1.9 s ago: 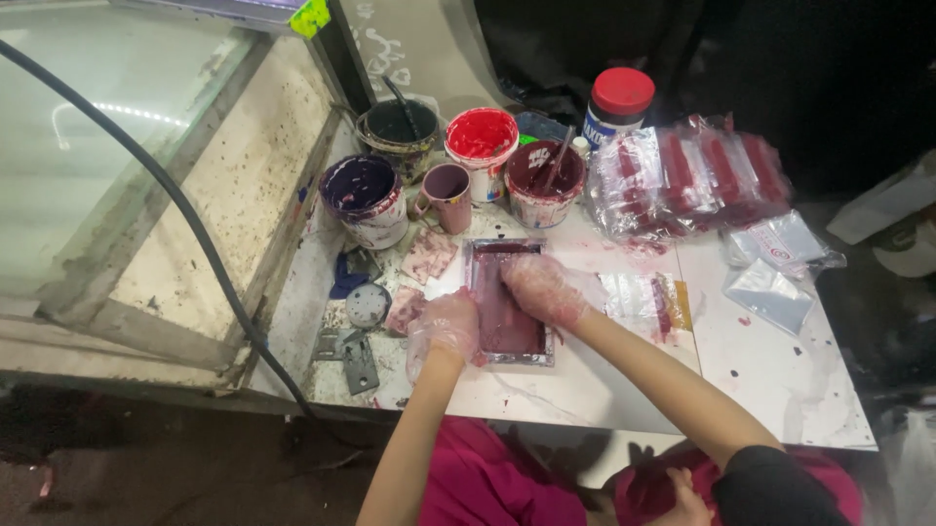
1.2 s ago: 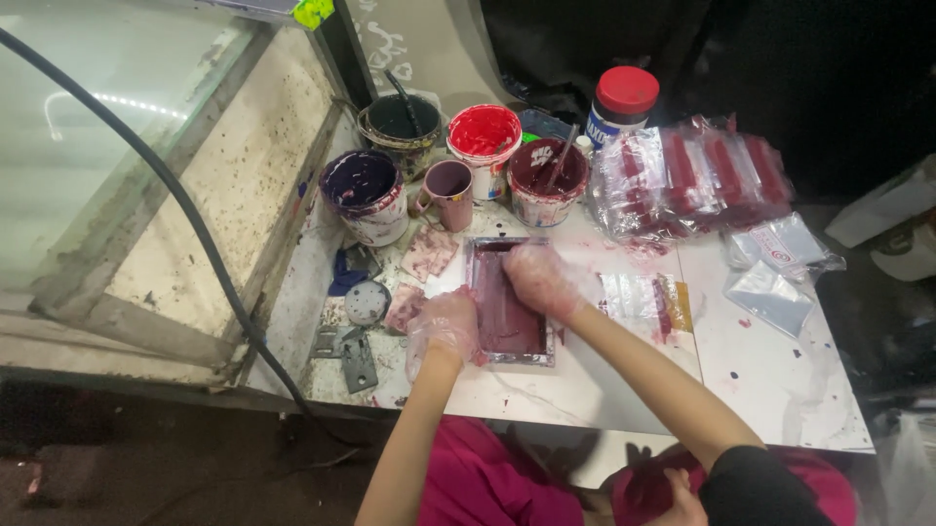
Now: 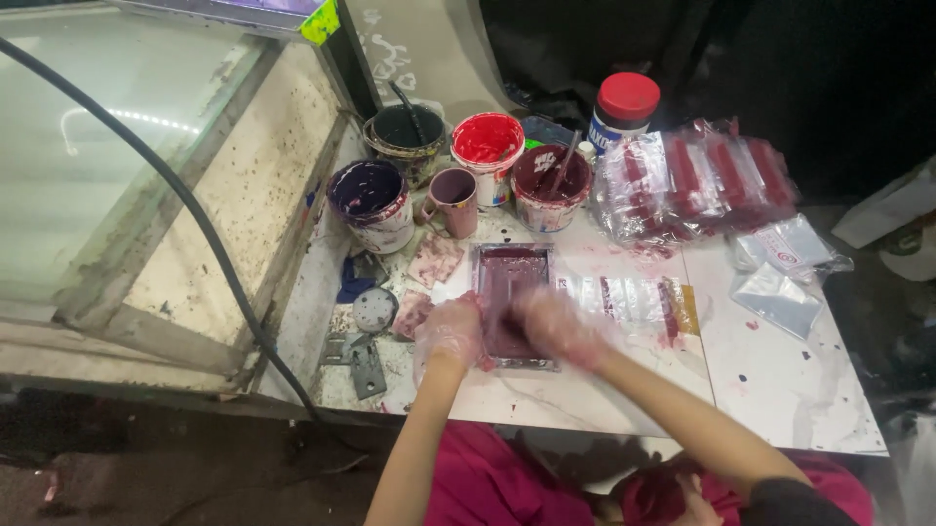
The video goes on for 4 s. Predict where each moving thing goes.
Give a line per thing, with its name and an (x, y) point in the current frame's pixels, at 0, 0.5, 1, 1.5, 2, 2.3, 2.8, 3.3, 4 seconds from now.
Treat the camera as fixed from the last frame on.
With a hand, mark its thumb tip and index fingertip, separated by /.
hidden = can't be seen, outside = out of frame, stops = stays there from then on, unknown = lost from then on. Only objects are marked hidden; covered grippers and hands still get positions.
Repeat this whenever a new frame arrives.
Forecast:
small orange squeegee: (510, 314) (519, 342) (505, 257) (511, 290) (498, 263) (505, 346) (509, 274) (512, 296) (510, 309)
left hand: (466, 328)/(464, 318) (465, 329)/(464, 324) (474, 321)/(468, 317) (475, 312)/(469, 313) (466, 321)/(464, 316) (465, 327)/(463, 321) (470, 319)/(468, 314) (474, 309)/(469, 311) (468, 334)/(464, 319)
right hand: (515, 319)/(509, 329) (524, 329)/(522, 331) (521, 262)/(514, 257) (516, 277)/(522, 288) (498, 268)/(503, 276) (513, 345)/(511, 348) (513, 277)/(513, 282) (514, 303)/(510, 302) (523, 310)/(515, 306)

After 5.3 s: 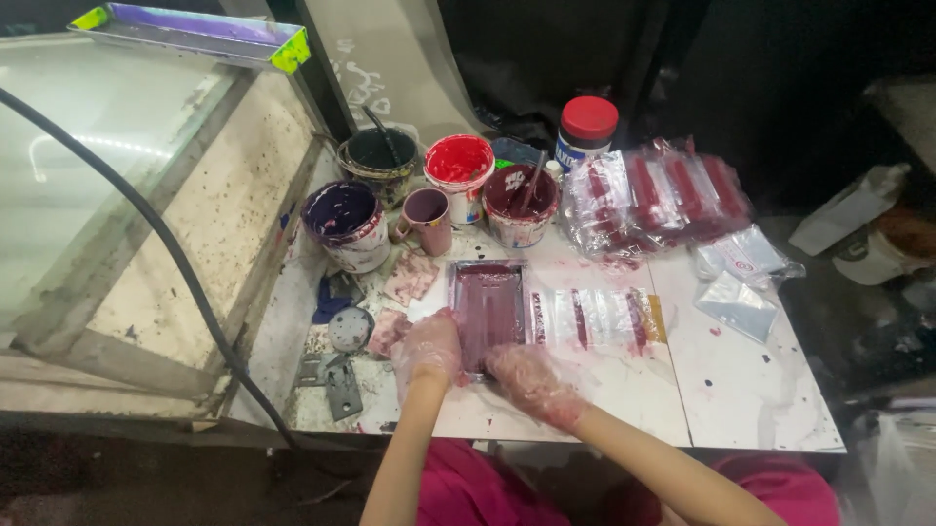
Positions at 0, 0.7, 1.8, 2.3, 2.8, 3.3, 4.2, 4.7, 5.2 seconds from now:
small ink-covered screen printing frame: (488, 319) (492, 322) (505, 332) (502, 331) (438, 347) (409, 347) (428, 340) stops
small orange squeegee: (487, 365) (483, 357) (407, 397) stops
left hand: (446, 346)/(446, 344) (445, 348)/(446, 339) (455, 335)/(443, 342) (441, 352)/(435, 345) (374, 345)/(368, 352) (346, 327)/(333, 343) (474, 289)/(470, 286) (477, 290)/(475, 292) (480, 291)/(478, 297)
right hand: (495, 373)/(495, 373) (479, 352)/(483, 359) (567, 339)/(550, 332) (564, 356)/(554, 332) (572, 350)/(550, 343) (671, 370)/(637, 369) (631, 299)/(630, 297) (632, 298)/(630, 292) (640, 298)/(633, 298)

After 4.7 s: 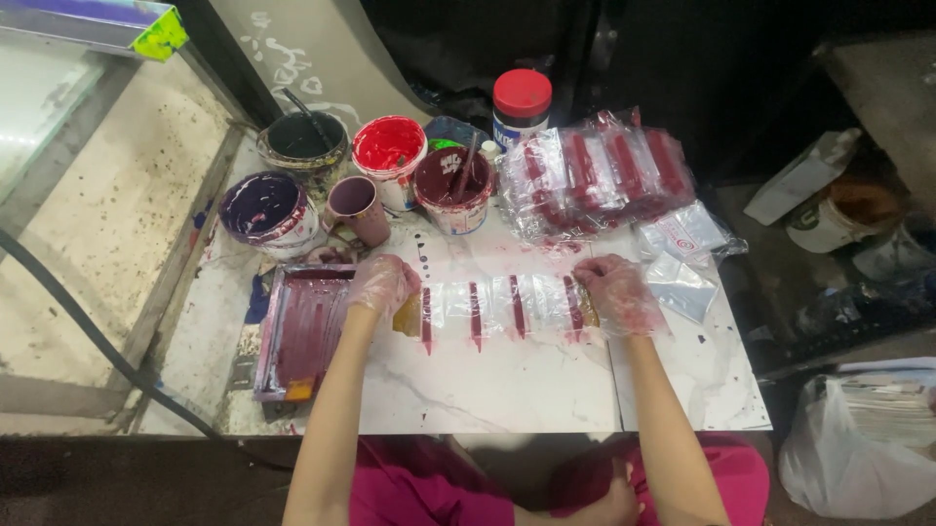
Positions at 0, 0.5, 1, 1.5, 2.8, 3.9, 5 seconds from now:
clear plastic strip with maroon stripes: (494, 307) (501, 299) (513, 280) (547, 274) (608, 173) stops
folded stack of clear plastic: (680, 288) (680, 288) (680, 288) (680, 288) (680, 288) (669, 290) (650, 320)
left hand: (418, 273)/(417, 275) (419, 275)/(418, 281) (419, 250)/(430, 250) (441, 253)/(449, 247) (552, 337)/(559, 334) (597, 360)/(617, 356) (618, 355)/(629, 349)
right hand: (574, 275)/(573, 269) (582, 274)/(577, 274) (623, 256)/(613, 255) (653, 231)/(646, 230) (658, 345)/(664, 328) (679, 295)/(688, 285) (671, 315)/(676, 315)

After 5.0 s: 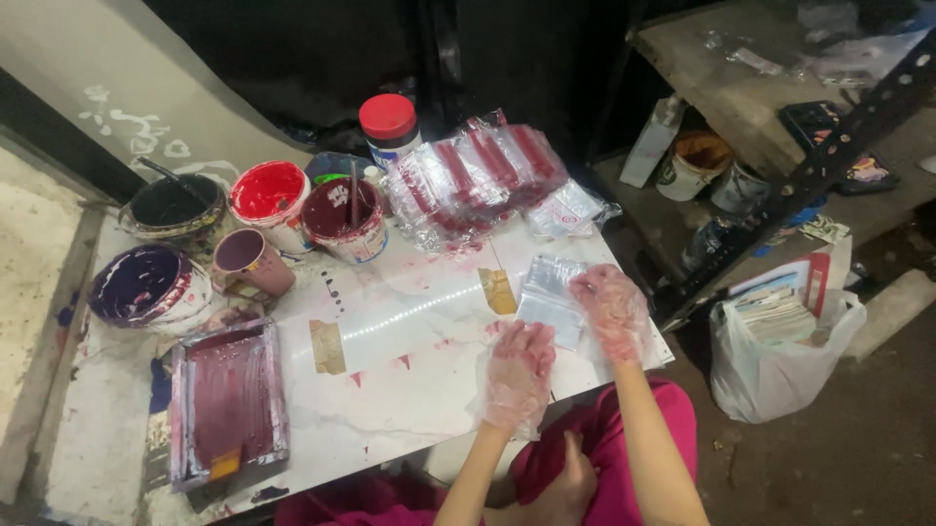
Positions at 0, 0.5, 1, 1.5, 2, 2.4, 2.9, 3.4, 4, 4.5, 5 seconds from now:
blank clear plastic strip: hidden hidden (557, 300) (551, 321) (546, 323) (524, 321) (480, 326) (414, 320) (418, 329) (418, 320) (418, 318)
folded stack of clear plastic: (554, 297) (559, 296) (552, 286) (554, 284) (554, 284) (554, 284) (556, 279) (570, 270) (569, 283) stops
left hand: (533, 336)/(542, 328) (549, 318)/(552, 309) (571, 314)/(568, 315) (557, 306)/(558, 318) (551, 301)/(550, 313) (483, 336)/(473, 333) (442, 348)/(446, 357) (321, 354)/(320, 359) (342, 363)/(348, 315) (328, 343)/(327, 327) (326, 339)/(322, 336)
right hand: (570, 287)/(575, 286) (580, 288)/(580, 288) (580, 292)/(578, 291) (552, 335)/(551, 330) (557, 316)/(552, 310) (590, 273)/(587, 275) (538, 295)/(536, 295) (555, 291)/(559, 282) (502, 307)/(458, 316) (492, 279)/(495, 272) (483, 269)/(482, 269)

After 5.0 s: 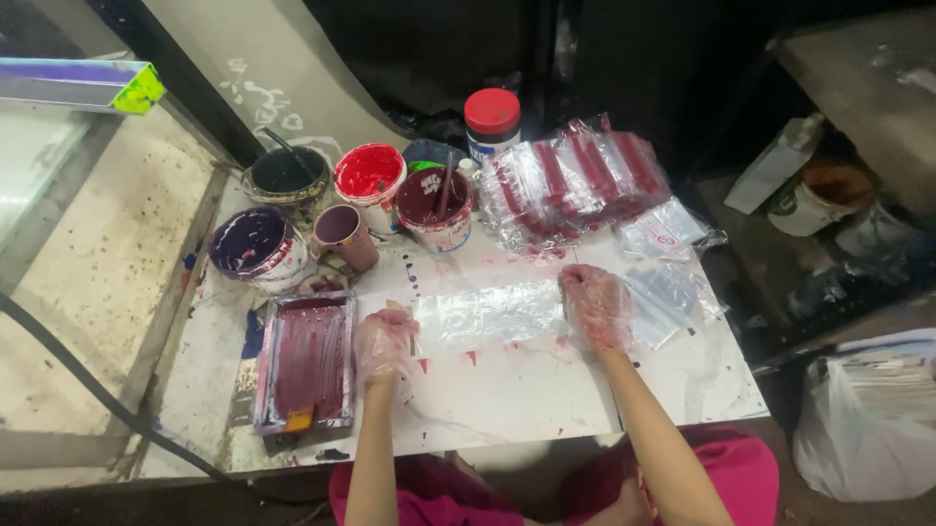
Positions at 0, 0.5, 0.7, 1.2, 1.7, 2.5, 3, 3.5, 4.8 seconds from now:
small ink-covered screen printing frame: (307, 361) (307, 361) (307, 361) (307, 361) (304, 359) (398, 333) (420, 321) (419, 324) (405, 327)
left hand: (395, 316)/(392, 313) (384, 327)/(375, 318) (415, 309)/(411, 292) (456, 399)/(498, 379) (250, 403)/(270, 393) (359, 355)/(365, 371) (343, 357)/(363, 350) (389, 365)/(391, 364) (333, 346)/(329, 343)
right hand: (563, 275)/(561, 275) (574, 271)/(580, 265) (546, 322)/(564, 292) (537, 337)/(508, 316) (530, 348)/(507, 334) (531, 352)/(500, 345) stops

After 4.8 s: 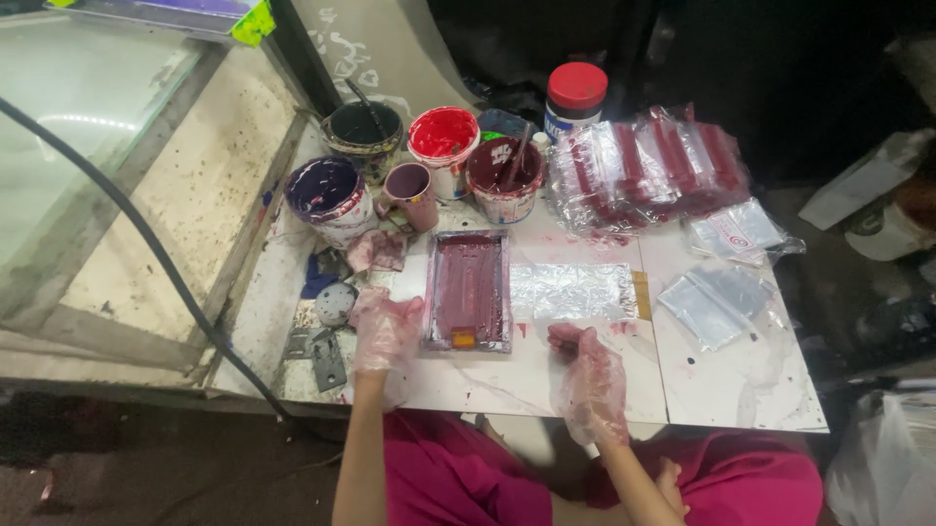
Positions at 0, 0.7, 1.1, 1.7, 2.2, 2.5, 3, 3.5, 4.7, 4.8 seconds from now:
small orange squeegee: (464, 339) (449, 335) (456, 325) (450, 235) (447, 235) (448, 249) (441, 236) (444, 237) (474, 240) (475, 239)
left hand: (386, 302)/(383, 299) (437, 352)/(433, 283) (439, 312)/(429, 285) (428, 301)/(430, 286) (427, 300)/(429, 286) (426, 300)/(429, 286) (434, 291)/(433, 287) (428, 291)/(429, 290) stops
right hand: (591, 331)/(556, 328) (454, 353)/(457, 345) (462, 331)/(471, 341) (455, 244)/(462, 247) (455, 238)/(462, 239) (462, 265)/(460, 260) (451, 241)/(453, 242) (454, 244)/(458, 238) (487, 246)/(492, 244) (488, 242)/(492, 243)

